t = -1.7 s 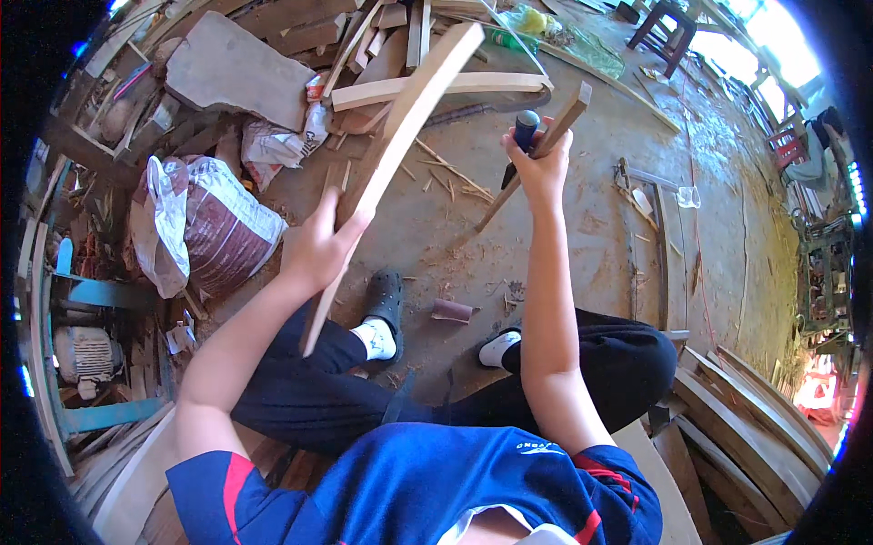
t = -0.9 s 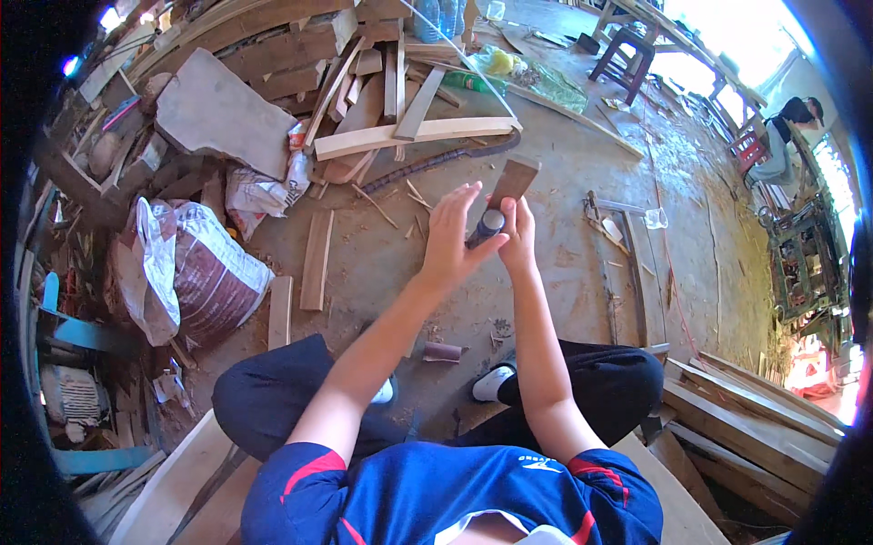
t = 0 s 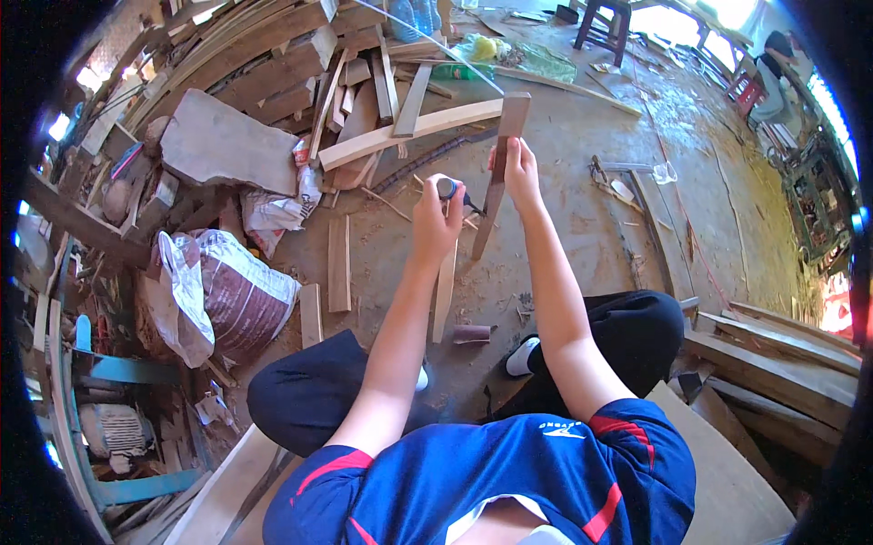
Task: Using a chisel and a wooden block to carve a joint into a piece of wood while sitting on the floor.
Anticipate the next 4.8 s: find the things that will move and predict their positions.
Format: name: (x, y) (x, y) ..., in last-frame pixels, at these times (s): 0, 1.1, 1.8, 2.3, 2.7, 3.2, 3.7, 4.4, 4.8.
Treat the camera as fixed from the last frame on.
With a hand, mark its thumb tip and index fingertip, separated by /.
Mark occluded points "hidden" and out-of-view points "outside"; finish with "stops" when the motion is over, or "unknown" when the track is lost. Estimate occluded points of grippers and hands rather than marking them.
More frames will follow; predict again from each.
dark tapered wood piece: (498, 174) (519, 174) (488, 185) (488, 192) (492, 183) (477, 180) (466, 195) (499, 187) (505, 181)
blue-handled chisel: (462, 199) (420, 283) (408, 288) stops
left hand: (464, 190)/(452, 185) (392, 287)/(407, 290) (441, 223)/(451, 237) (482, 240)/(474, 259) (477, 248)/(482, 263) (474, 237)/(473, 251) (473, 239)/(470, 253) (489, 249)/(483, 265) (489, 247)/(485, 270)
right hand: (510, 136)/(495, 145) (539, 137)/(521, 147) (494, 155)/(478, 162) (484, 181)/(478, 187) (479, 175)/(482, 180) (472, 160)/(473, 169) (455, 183)/(455, 182) (490, 180)/(494, 188) (501, 172)/(496, 183)

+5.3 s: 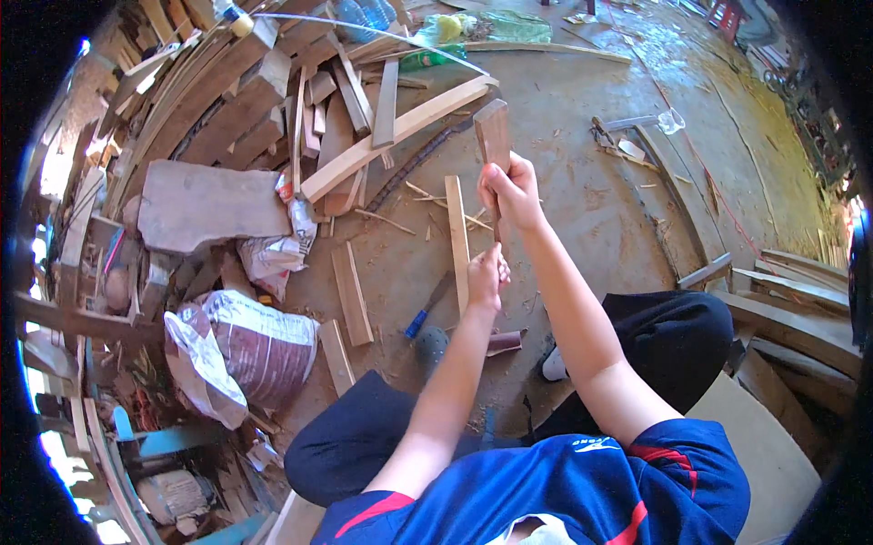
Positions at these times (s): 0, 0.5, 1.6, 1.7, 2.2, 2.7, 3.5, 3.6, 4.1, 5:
dark tapered wood piece: (495, 170) (520, 206) (535, 211) (534, 214) (525, 209) (503, 213) (505, 209) (503, 209) (515, 189) (543, 212)
blue-handled chisel: (428, 307) (438, 300) (435, 297) (425, 293) (379, 255) (440, 234) (469, 226) (469, 227) (481, 213) (511, 216)
left hand: (494, 242)/(494, 263) (413, 316)/(407, 312) (430, 309)/(415, 319) (416, 298)/(405, 309) (308, 241)/(337, 225) (369, 210)/(377, 210) (447, 194)/(442, 193) (449, 195)/(444, 193) (488, 196)/(474, 192) (508, 242)/(486, 225)
right hand: (485, 163)/(486, 182) (506, 181)/(500, 185) (550, 175)/(535, 186) (548, 180)/(536, 189) (521, 192)/(513, 191) (490, 213)/(495, 205) (494, 209)/(494, 198) (491, 213)/(492, 201) (500, 208)/(498, 190) (504, 232)/(504, 210)

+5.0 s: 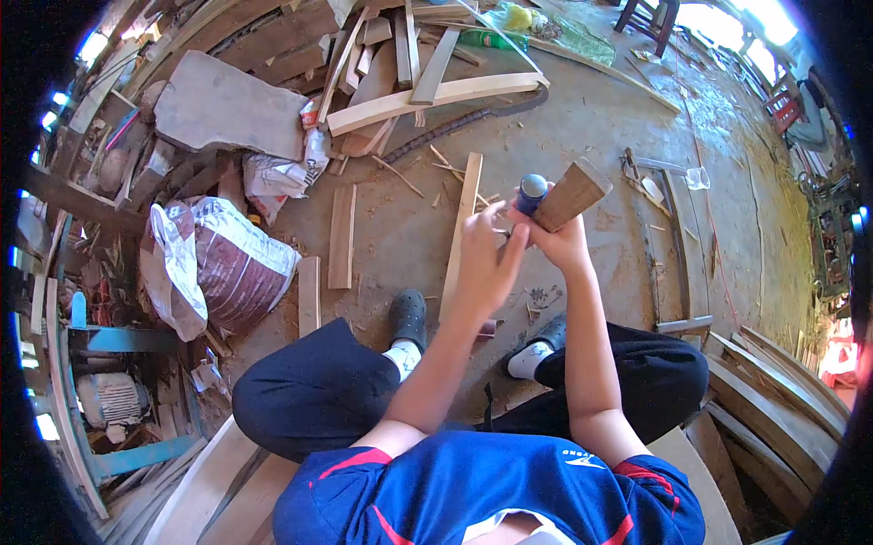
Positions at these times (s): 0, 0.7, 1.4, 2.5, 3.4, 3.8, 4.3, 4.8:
long pale wooden stick: (461, 234) (460, 228) (452, 247) (453, 273) (481, 270) (473, 281) (459, 264) (444, 171)
dark tapered wood piece: (554, 210) (559, 210) (534, 204) (550, 199) (572, 204) (570, 206) (548, 202) (517, 166)
blue-handled chisel: (525, 203) (541, 196) (516, 193) (533, 185) (556, 190) (543, 198) (531, 192) (497, 157)
left hand: (512, 227)/(495, 206) (464, 294)/(444, 272) (461, 282)/(464, 285) (441, 295)/(464, 304) (468, 271)/(495, 280) (470, 287)/(485, 291) (468, 281)/(462, 290) (412, 216)/(430, 258)
right hand: (511, 217)/(516, 196) (536, 190)/(545, 176) (508, 193)/(515, 177) (527, 182)/(535, 172) (546, 187)/(553, 177) (534, 195)/(543, 183) (517, 192)/(527, 181) (486, 161)/(494, 152)

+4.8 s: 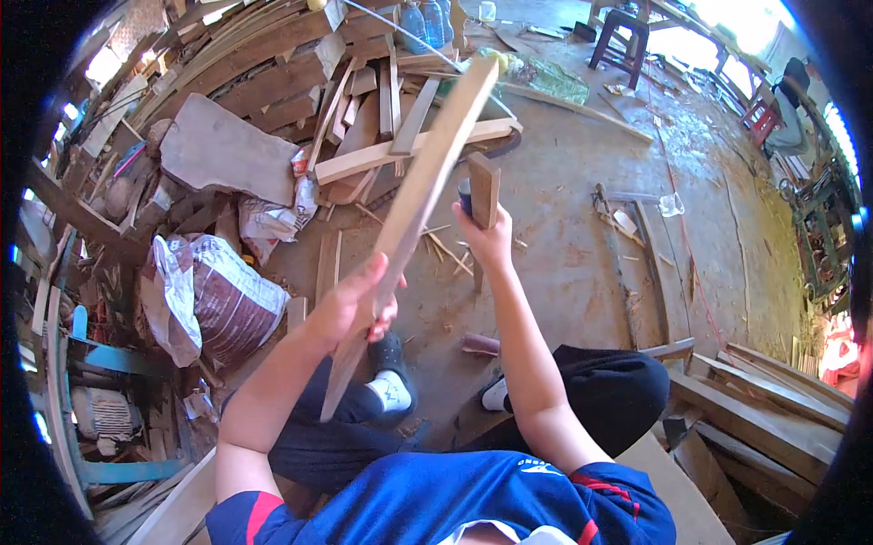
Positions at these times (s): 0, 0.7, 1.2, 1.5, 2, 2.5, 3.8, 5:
long pale wooden stick: (409, 218) (404, 226) (421, 277) (387, 225) (428, 261) (428, 276) (415, 302) (387, 227)
dark tapered wood piece: (484, 211) (487, 218) (492, 219) (488, 219) (491, 221) stops
blue-handled chisel: (467, 204) (470, 213) (473, 217) stops
left hand: (380, 255)/(398, 291) (378, 265)/(413, 313) (389, 278)/(417, 325) (375, 276)/(414, 316) (395, 300)/(420, 324) (401, 294)/(422, 338) (396, 306)/(413, 344) (340, 291)/(390, 327)
right hand: (456, 208)/(464, 199) (460, 217)/(468, 208) (465, 217)/(473, 210) (462, 220)/(470, 213) (465, 220)/(473, 215) (466, 222)/(475, 218) (470, 230)/(479, 224) (467, 233)/(475, 231)

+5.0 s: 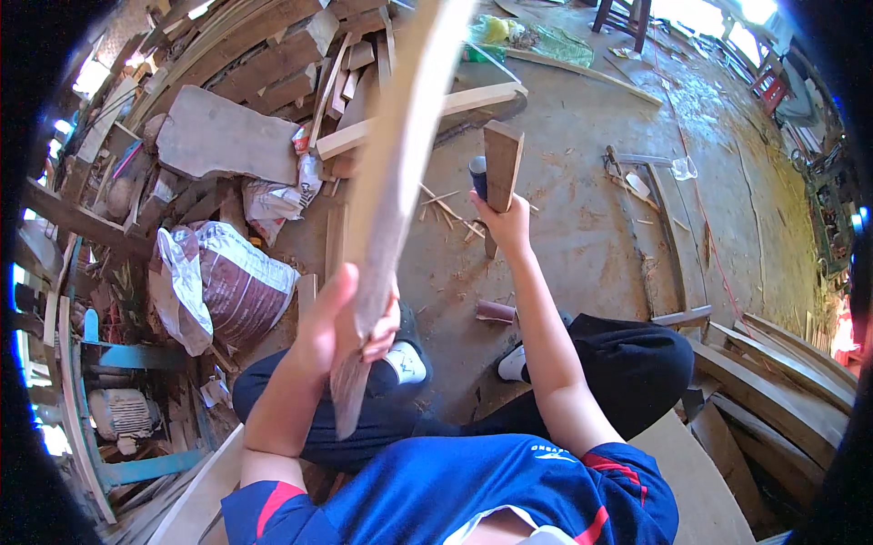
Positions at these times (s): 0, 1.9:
long pale wooden stick: (385, 191) (431, 220)
dark tapered wood piece: (499, 188) (517, 187)
left hand: (338, 262)/(394, 297) (396, 279)/(425, 314)

